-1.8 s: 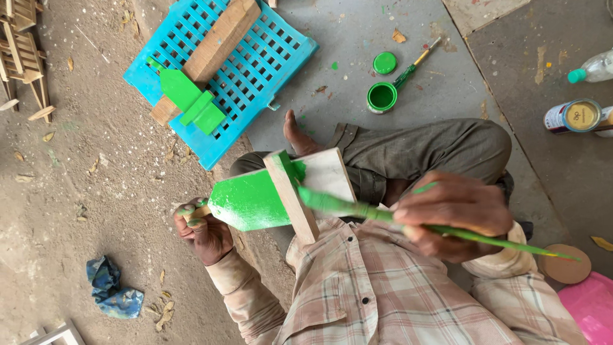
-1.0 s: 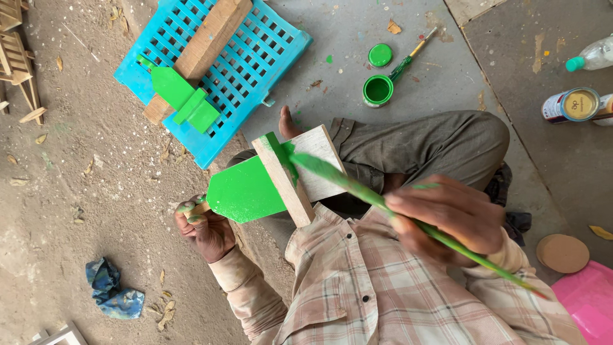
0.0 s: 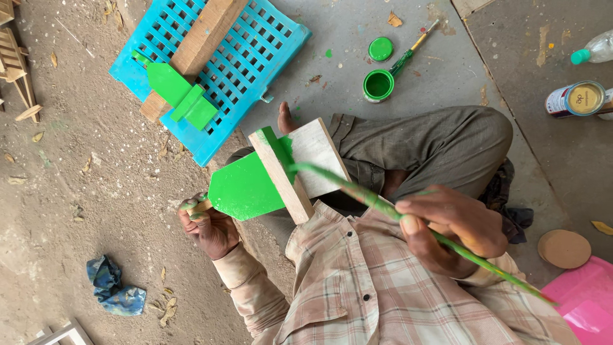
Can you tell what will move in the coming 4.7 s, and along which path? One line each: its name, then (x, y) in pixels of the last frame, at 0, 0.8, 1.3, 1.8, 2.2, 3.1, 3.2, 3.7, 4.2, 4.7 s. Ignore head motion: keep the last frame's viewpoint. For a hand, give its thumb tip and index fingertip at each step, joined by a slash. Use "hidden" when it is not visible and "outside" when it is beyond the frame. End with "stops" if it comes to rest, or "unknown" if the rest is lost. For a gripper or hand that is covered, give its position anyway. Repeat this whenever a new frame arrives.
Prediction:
green wooden toy cart base with crossbar: (268, 179) (268, 174) (269, 169) (236, 178) (240, 183) (241, 182) (248, 182) (284, 175) (293, 176) (297, 174)
long green paintbrush: (417, 222) (389, 233) (388, 232) (467, 140) (417, 103) (433, 110) (446, 107) (446, 167) (453, 153) (446, 157)
left hand: (196, 219)/(192, 205) (198, 215)/(194, 203) (197, 213)/(194, 200) (182, 220)/(167, 213) (183, 223)/(176, 222) (185, 225)/(179, 221) (189, 223)/(180, 220) (211, 221)/(203, 209) (216, 224)/(213, 212) (218, 220)/(215, 207)
right hand: (402, 222)/(396, 201) (368, 215)/(367, 208) (376, 226)/(374, 214) (458, 140)/(464, 128) (401, 92)/(406, 88) (421, 104)/(424, 99) (431, 99)/(436, 93) (458, 167)/(460, 157) (451, 156)/(453, 144) (449, 160)/(451, 147)

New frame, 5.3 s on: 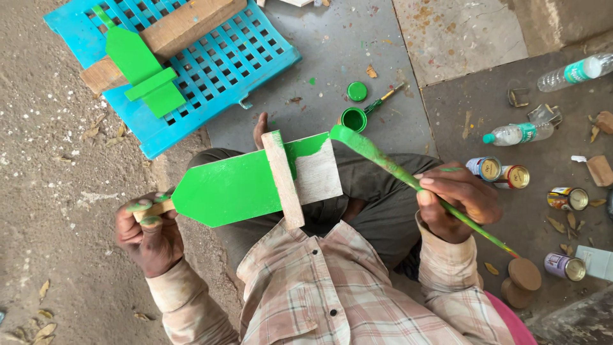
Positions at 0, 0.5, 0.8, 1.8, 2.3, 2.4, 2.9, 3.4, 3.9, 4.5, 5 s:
green wooden toy cart base with crossbar: (251, 185) (249, 185) (248, 184) (248, 181) (248, 182) (245, 181) (242, 178) (240, 179) (241, 179) (243, 177) (232, 182)
long green paintbrush: (421, 189) (410, 196) (423, 204) (425, 224) (408, 232) (392, 224) (394, 235) (396, 245) (403, 253) (398, 232) (380, 238)
left hand: (148, 221)/(145, 205) (147, 219)/(145, 205) (146, 220)/(144, 205) (145, 218)/(143, 203) (143, 215)/(139, 200) (142, 218)/(140, 203) (136, 216)/(130, 199) (134, 218)/(128, 202) (136, 217)/(129, 201) (136, 217)/(131, 200) (122, 224)/(115, 204)
right hand: (416, 193)/(421, 181) (411, 195)/(416, 185) (418, 200)/(422, 192) (416, 214)/(423, 208) (398, 231)/(402, 225) (386, 221)/(391, 213) (379, 230)/(385, 220) (383, 244)/(387, 237) (387, 247)/(392, 241) (390, 229)/(397, 222) (365, 240)/(370, 228)

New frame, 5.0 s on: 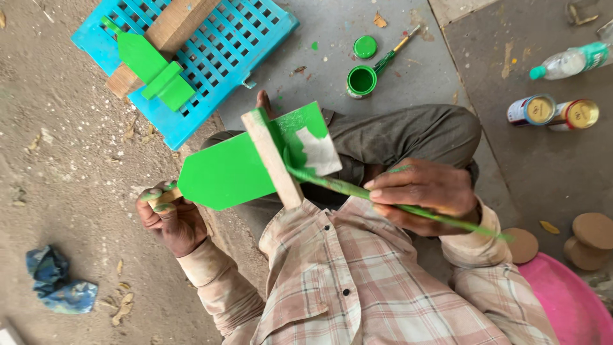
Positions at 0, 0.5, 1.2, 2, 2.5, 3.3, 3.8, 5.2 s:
green wooden toy cart base with crossbar: (254, 163) (245, 167) (242, 159) (242, 161) (239, 156) (232, 157) stops
long green paintbrush: (395, 203) (400, 201) (377, 229) (385, 229) (372, 222) (378, 232) (360, 233) (378, 228)
left hand: (163, 210)/(156, 194) (155, 214)/(148, 197) (157, 210)/(151, 195) (159, 208)/(151, 194) (154, 203)/(148, 190) stops
right hand: (380, 206)/(382, 193) (388, 211)/(385, 197) (367, 228)/(371, 216) (377, 233)/(386, 212) (366, 227)/(373, 212) (376, 239)/(384, 222) (356, 253)/(361, 228) (379, 228)/(381, 218)

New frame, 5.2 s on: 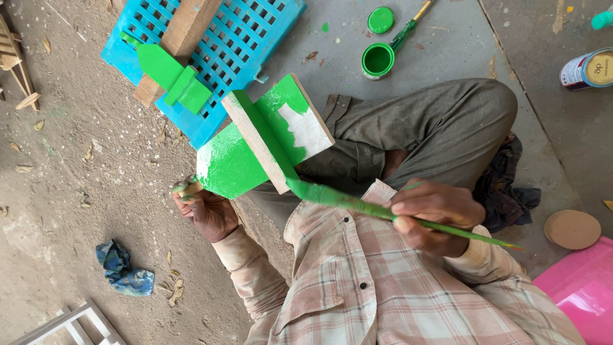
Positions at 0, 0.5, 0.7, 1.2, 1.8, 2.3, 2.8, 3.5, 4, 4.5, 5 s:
green wooden toy cart base with crossbar: (257, 147) (259, 149) (256, 145) (268, 134) (280, 127) (254, 130) (251, 135) (254, 134) (278, 136) stops
long green paintbrush: (402, 218) (413, 215) (402, 215) (422, 203) (442, 209) (464, 80) (423, 79) (454, 83) (448, 128) (455, 137) (439, 146)
left hand: (189, 199)/(180, 186) (188, 199)/(183, 186) (188, 200)/(181, 185) (195, 198)/(190, 184) (209, 191)/(203, 179) (195, 199)/(192, 189) (190, 204)/(182, 193) (192, 198)/(189, 191) (207, 195)/(202, 183) stops
right hand: (403, 219)/(405, 208) (410, 211)/(411, 203) (404, 214)/(404, 205) (424, 204)/(430, 192) (433, 202)/(438, 192) (445, 71)/(453, 63) (405, 73)/(409, 67) (436, 78)/(440, 74) (452, 129)/(453, 119) (451, 137)/(454, 129) (438, 152)/(440, 140)

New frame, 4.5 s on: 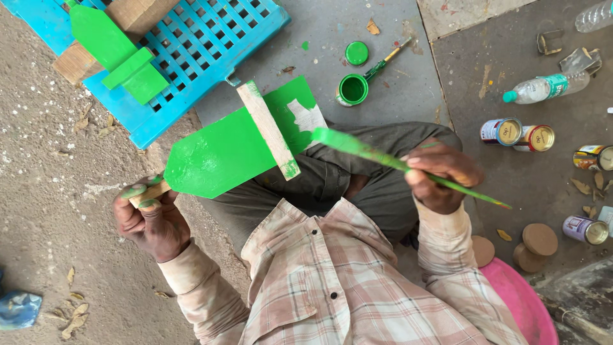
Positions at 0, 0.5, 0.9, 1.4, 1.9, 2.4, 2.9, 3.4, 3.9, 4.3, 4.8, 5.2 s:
green wooden toy cart base with crossbar: (239, 145) (240, 142) (237, 140) (240, 140) (238, 141) (239, 142) (237, 141) (242, 141) (244, 141) (246, 142) (250, 141) (251, 142)
long green paintbrush: (410, 170) (396, 175) (407, 178) (390, 171) (418, 163) (414, 162) (420, 180) (415, 160) (424, 173) (414, 173) (420, 158) (420, 154)
left hand: (147, 203)/(139, 189) (145, 203)/(139, 186) (142, 199)/(135, 184) (142, 198)/(135, 182) (139, 199)/(135, 186) (141, 199)/(134, 182) (140, 199)/(134, 182) (145, 196)/(138, 180) (146, 195)/(143, 180) (147, 195)/(142, 178) (151, 191)/(148, 176) (153, 191)/(149, 175)
right hand: (407, 169)/(411, 163) (395, 180)/(398, 170) (404, 180)/(407, 171) (389, 176)/(392, 163) (410, 163)/(414, 155) (417, 161)/(421, 154) (415, 175)/(419, 169) (413, 163)/(418, 155) (415, 164)/(420, 159) (400, 169)/(405, 159) (404, 155)/(409, 143) (406, 146)/(410, 138)

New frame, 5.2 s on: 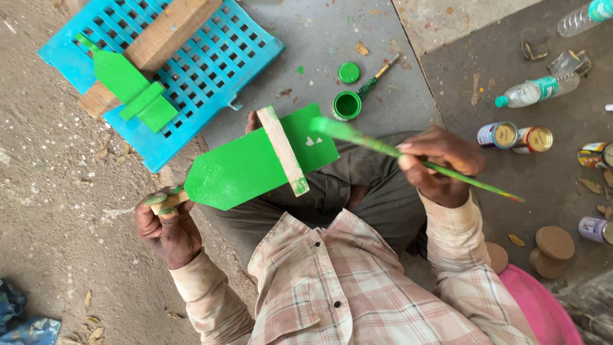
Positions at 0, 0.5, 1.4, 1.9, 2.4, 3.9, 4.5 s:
green wooden toy cart base with crossbar: (256, 161) (255, 161) (251, 163) (257, 153) (266, 131) (275, 123) (281, 122)
long green paintbrush: (415, 160) (405, 175) (422, 182) (435, 166) (428, 161) (422, 165) (402, 191)
left hand: (164, 212)/(161, 197) (164, 213)/(160, 198) (158, 215)/(155, 198) (169, 200)/(167, 188) (191, 181)/(194, 170) (197, 187)/(195, 171) (228, 181)/(213, 166)
right hand: (401, 154)/(403, 145) (401, 176)/(404, 164) (413, 174)/(416, 168) (434, 165)/(436, 159) (430, 160)/(429, 152) (424, 166)/(432, 158) (399, 189)/(406, 184)

